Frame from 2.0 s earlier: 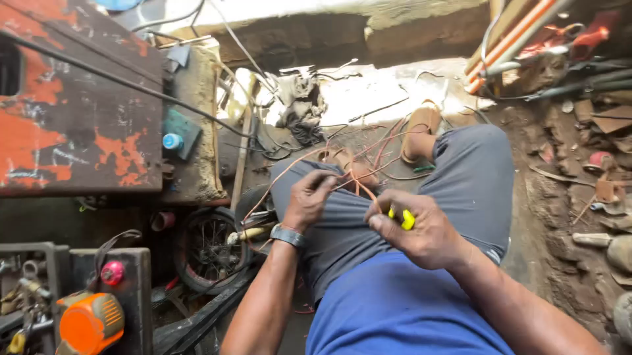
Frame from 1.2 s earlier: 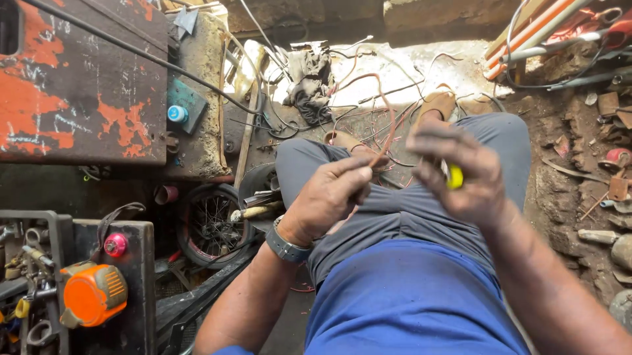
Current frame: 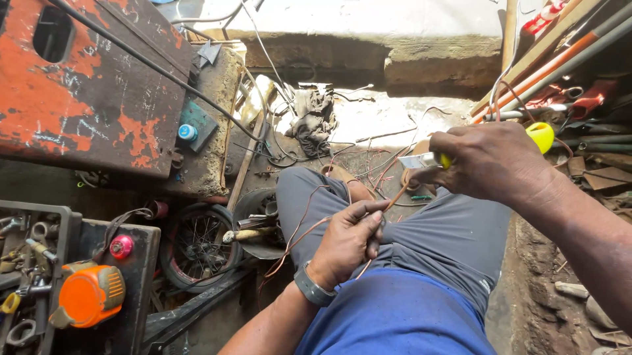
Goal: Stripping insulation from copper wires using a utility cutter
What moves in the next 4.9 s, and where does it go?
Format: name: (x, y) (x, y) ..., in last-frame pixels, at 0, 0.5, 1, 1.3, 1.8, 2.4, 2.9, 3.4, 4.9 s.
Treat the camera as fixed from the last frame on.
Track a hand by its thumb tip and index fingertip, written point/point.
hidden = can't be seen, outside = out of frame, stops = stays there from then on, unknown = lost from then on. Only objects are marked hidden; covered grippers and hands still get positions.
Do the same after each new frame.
yellow utility cutter: (464, 154) (445, 145) (426, 243) (425, 248) (393, 222) (397, 221) (400, 217) (400, 211) (398, 219)
orange insulated copper wire: (395, 197) (403, 207) (364, 197) (375, 203) (371, 196) (372, 197) (375, 194) (376, 188) (381, 197)
left hand: (378, 216)/(390, 206) (385, 233)/(398, 222) (351, 213)/(358, 190) (357, 219)/(366, 199) (350, 214)/(364, 195) (355, 218)/(367, 193) (359, 216)/(371, 191) (360, 213)/(370, 189) (363, 217)/(376, 192)
right hand: (416, 184)/(454, 158) (426, 172)/(448, 153) (410, 214)/(400, 209) (422, 234)/(404, 221) (379, 231)/(379, 205) (379, 224)/(379, 206) (383, 217)/(383, 199) (383, 211)/(385, 196) (402, 222)/(388, 214)

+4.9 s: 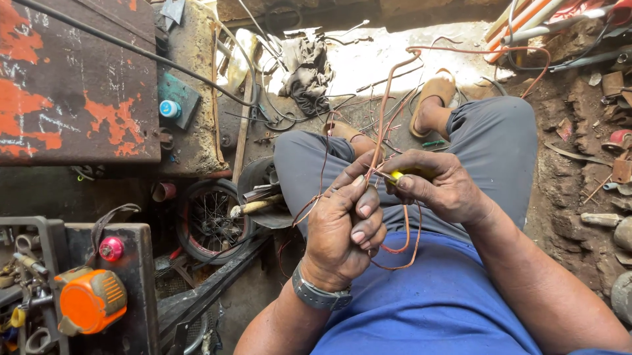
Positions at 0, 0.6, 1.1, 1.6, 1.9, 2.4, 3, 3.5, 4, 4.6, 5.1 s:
yellow utility cutter: (398, 177) (408, 191) (412, 184) (414, 183) (412, 184) (514, 98) (405, 182) (410, 179) (445, 147) (407, 178) (409, 170)
orange insulated copper wire: (376, 156) (376, 160) (379, 157) (379, 155) (380, 155) (356, 182) (359, 166) (363, 165) (351, 175) (361, 166) (361, 163)
left hand: (359, 180)/(371, 150) (358, 189)/(369, 151) (363, 190)/(374, 151) (364, 189)/(373, 152) (364, 189)/(375, 151) (339, 218)/(355, 177) (344, 198)/(355, 163) (347, 197)/(360, 162) (338, 211)/(348, 170) (343, 200)/(356, 163) (346, 197)/(357, 159)
right hand: (404, 180)/(387, 173) (395, 196)/(395, 172) (397, 184)/(397, 166) (398, 183)/(397, 165) (396, 184)/(393, 168) (504, 98)/(510, 88) (379, 199)/(370, 179) (380, 188)/(375, 172) (417, 130)/(414, 122) (377, 194)/(371, 177) (378, 187)/(371, 170)

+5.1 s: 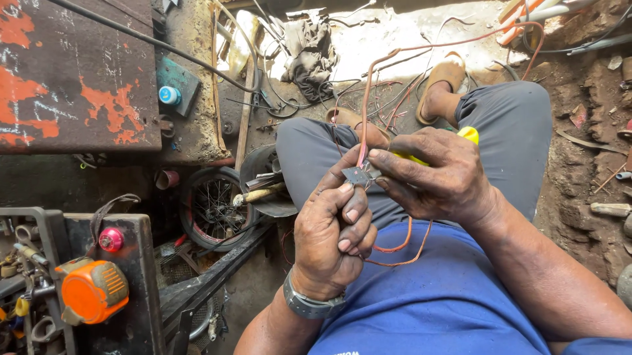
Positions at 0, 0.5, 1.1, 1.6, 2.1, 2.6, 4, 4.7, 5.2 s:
yellow utility cutter: (413, 159) (422, 158) (418, 172) (428, 161) (431, 165) (432, 167) (453, 195) (416, 226) (444, 187)
orange insulated copper wire: (362, 151) (376, 149) (369, 149) (373, 146) (377, 147) (378, 150) (403, 157) (417, 159) (396, 157)
left hand: (347, 187)/(359, 147) (357, 182)/(374, 149) (353, 183)/(361, 144) (359, 183)/(367, 142) (358, 184)/(373, 151) (362, 187)/(375, 151) (388, 157)/(395, 147) (405, 191)/(415, 162) (381, 185)/(392, 158)
right hand: (380, 176)/(373, 158) (390, 172)/(389, 155) (390, 182)/(380, 166) (397, 167)/(388, 155) (398, 179)/(394, 159) (394, 181)/(392, 161) (421, 191)/(419, 194) (389, 221)/(395, 218) (430, 192)/(435, 171)

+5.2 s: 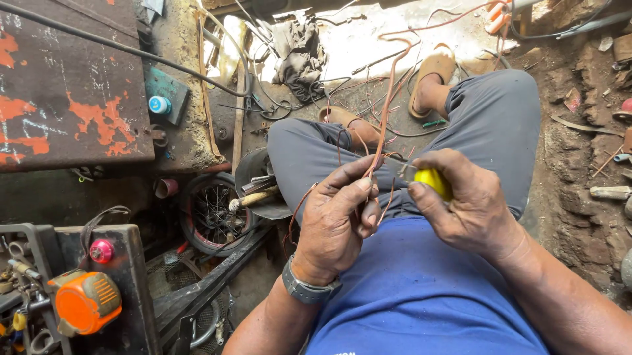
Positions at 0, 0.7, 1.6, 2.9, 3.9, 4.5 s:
yellow utility cutter: (428, 181) (405, 183) (446, 143) (384, 184) (397, 197) (378, 175)
orange insulated copper wire: (378, 154) (380, 153) (349, 153) (374, 141) (340, 148) (351, 148)
left hand: (365, 182)/(374, 155) (366, 186)/(375, 156) (330, 191)/(344, 163) (357, 159)/(362, 145) (341, 171)/(347, 141) (331, 182)/(343, 153)
right hand: (414, 187)/(417, 165) (397, 182)/(384, 166) (425, 143)/(427, 120) (361, 190)/(371, 190) (370, 214)/(374, 175) (365, 181)/(354, 164)

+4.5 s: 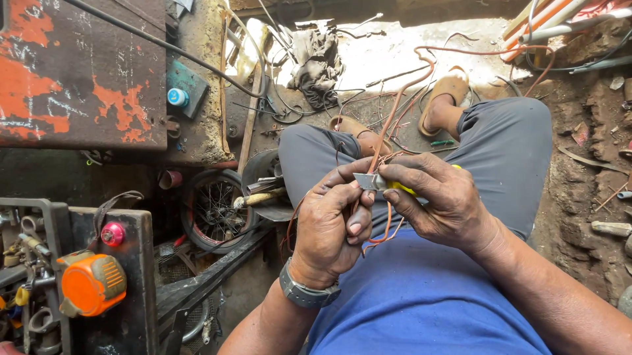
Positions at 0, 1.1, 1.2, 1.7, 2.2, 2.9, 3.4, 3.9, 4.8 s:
yellow utility cutter: (403, 183) (480, 120) (440, 156) (409, 176) (412, 157) (406, 158) (446, 177) (405, 192) (450, 211)
orange insulated copper wire: (376, 155) (364, 164) (365, 164) (372, 155) (367, 168) (361, 166) (371, 159) (384, 142) (385, 149)
left hand: (353, 186)/(368, 159) (348, 193)/(361, 163) (351, 190)/(366, 156) (356, 191)/(371, 153) (353, 193)/(364, 156) (347, 203)/(362, 158) (355, 185)/(373, 146) (377, 161)/(381, 119) (350, 109)/(354, 100)
right hand: (389, 188)/(380, 171) (459, 113)/(463, 97) (419, 156)/(421, 133) (387, 183)/(385, 164) (393, 157)/(392, 139) (385, 161)/(385, 138) (411, 167)/(427, 149) (376, 190)/(378, 177) (414, 202)/(412, 206)

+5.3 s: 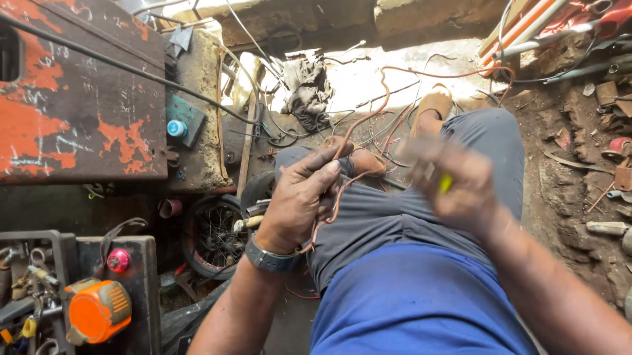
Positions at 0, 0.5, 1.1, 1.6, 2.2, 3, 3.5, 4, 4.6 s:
yellow utility cutter: (443, 181) (391, 145) (406, 140) (403, 136) (431, 165) (393, 102) (378, 165) (391, 155) (396, 191)
orange insulated copper wire: (341, 150) (327, 157) (357, 178) (351, 193) (364, 206) (328, 167) (339, 183) (338, 164) (348, 165)
left hand: (333, 163)/(342, 142) (308, 188)/(315, 152) (314, 227)/(333, 188) (309, 231)/(330, 203) (303, 237)/(318, 227) (303, 198)/(313, 181) (317, 215)/(327, 196) (326, 187)/(335, 166) (336, 192)/(346, 165)
right hand: (406, 170)/(411, 148) (358, 154)/(370, 114) (382, 161)/(388, 149) (387, 161)/(375, 146) (421, 191)/(421, 178) (370, 106)/(377, 105) (349, 159)/(355, 153) (361, 129)/(369, 136) (391, 200)/(388, 173)

